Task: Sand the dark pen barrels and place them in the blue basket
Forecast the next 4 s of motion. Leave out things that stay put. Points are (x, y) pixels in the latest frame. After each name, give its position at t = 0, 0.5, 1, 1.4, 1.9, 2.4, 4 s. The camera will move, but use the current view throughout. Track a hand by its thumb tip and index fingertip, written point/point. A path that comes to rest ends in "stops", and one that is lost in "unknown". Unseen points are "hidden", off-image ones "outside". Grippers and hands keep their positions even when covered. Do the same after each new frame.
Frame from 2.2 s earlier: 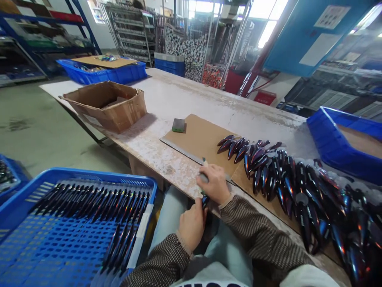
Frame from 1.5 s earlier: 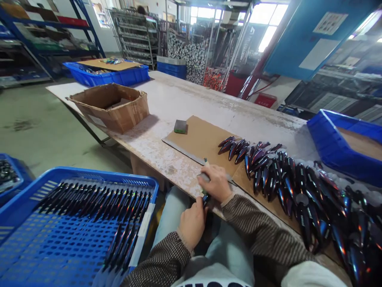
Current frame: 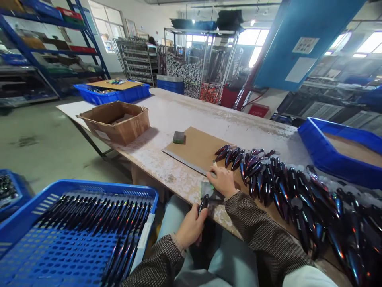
green sanding tool: (213, 173) (214, 169) (203, 184) (212, 171) (230, 171) (234, 178) hidden
dark glossy pen barrel: (203, 206) (206, 201) (206, 206) (206, 204) (219, 213) (219, 215) (85, 251)
left hand: (206, 208)/(205, 213) (204, 201)/(212, 211) (206, 198)/(210, 212) (205, 199)/(207, 212) (210, 198)/(219, 216) (215, 204)/(218, 226) (92, 253)/(83, 255)
right hand: (210, 171)/(211, 172) (207, 175)/(208, 176) (201, 179)/(202, 178) (207, 176)/(209, 177) (225, 168)/(224, 169) (232, 169)/(230, 171) unknown

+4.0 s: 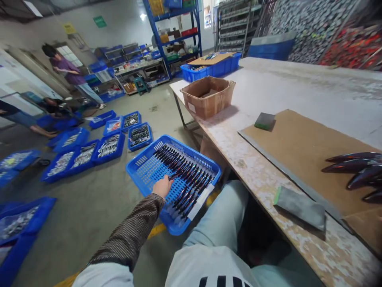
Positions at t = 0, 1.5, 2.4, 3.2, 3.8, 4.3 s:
green sanding tool: hidden outside outside (354, 220) (339, 205) (291, 188)
dark glossy pen barrel: (172, 178) (185, 188) stops
dark glossy pen barrel: hidden hidden (358, 148) (282, 172) (278, 206) (276, 210)
dark glossy pen barrel: hidden hidden (369, 149) (305, 169) (311, 162) (311, 162)
left hand: (173, 181)/(169, 179) (194, 169)/(195, 167) (356, 160)/(334, 147) (288, 180)/(280, 169) (273, 212)/(269, 205) (271, 215)/(265, 211)

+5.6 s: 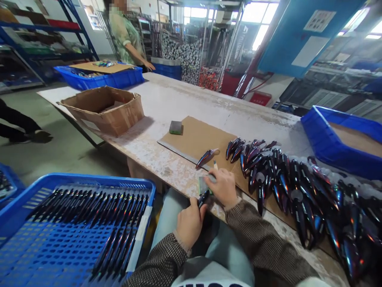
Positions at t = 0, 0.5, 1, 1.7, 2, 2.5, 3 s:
green sanding tool: (212, 177) (212, 186) (210, 168) (211, 169) (219, 172) (205, 178) (211, 173)
dark glossy pen barrel: (203, 199) (204, 205) (203, 197) (202, 200) (204, 204) (205, 204) (206, 208)
left hand: (202, 208)/(197, 208) (202, 209)/(198, 208) (203, 208)/(198, 208) (203, 206)/(200, 208) (200, 197)/(206, 212) (201, 198)/(210, 210) (205, 196)/(208, 211)
right hand: (207, 179)/(209, 178) (206, 177)/(208, 177) (207, 174)/(210, 175) (208, 171)/(211, 171) (214, 166)/(215, 167) (203, 173)/(205, 173) (207, 172)/(209, 171)

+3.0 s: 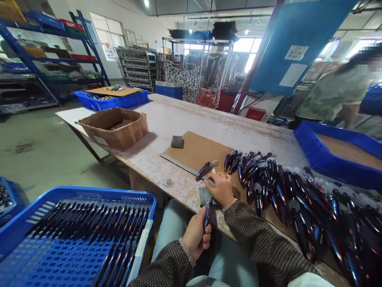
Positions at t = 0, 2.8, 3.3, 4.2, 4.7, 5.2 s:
green sanding tool: (211, 182) hidden hidden (237, 193) (239, 189) (212, 182)
dark glossy pen barrel: (207, 216) (85, 274) (95, 283) (98, 266) stops
dark glossy pen barrel: (205, 170) (205, 170) (205, 170) (209, 166) (203, 196) (205, 209)
left hand: (205, 204)/(209, 219) (90, 271)/(80, 276) (99, 284)/(91, 286) (211, 172)/(204, 167) (203, 202)/(200, 195) (204, 218)/(201, 216)

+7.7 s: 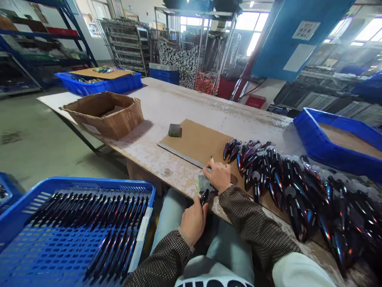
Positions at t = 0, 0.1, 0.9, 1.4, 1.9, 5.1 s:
green sanding tool: (209, 169) (211, 171) (203, 179) (212, 171) (219, 175) hidden
dark glossy pen barrel: (204, 197) (204, 202) (205, 201) (204, 207) (211, 205) (84, 274)
left hand: (203, 208)/(200, 205) (204, 206)/(202, 207) (203, 194)/(207, 207) (203, 195)/(206, 205) (206, 193)/(213, 211) (92, 271)/(87, 271)

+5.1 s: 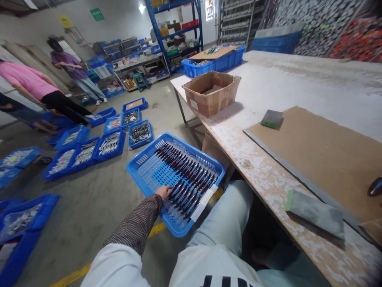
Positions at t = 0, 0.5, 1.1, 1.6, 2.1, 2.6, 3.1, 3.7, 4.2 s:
green sanding tool: hidden hidden outside outside outside (338, 203) (324, 189) (325, 189) (324, 192)
dark glossy pen barrel: (173, 191) (174, 190) hidden hidden hidden (180, 182) stops
dark glossy pen barrel: hidden hidden hidden outside (324, 162) (284, 211) stops
left hand: (174, 191)/(172, 189) (173, 191)/(170, 190) (224, 159)/(224, 157) outside (313, 169)/(312, 162) (279, 217)/(278, 209) (280, 221)/(275, 214) (280, 221)/(274, 216) (280, 219)/(273, 213)

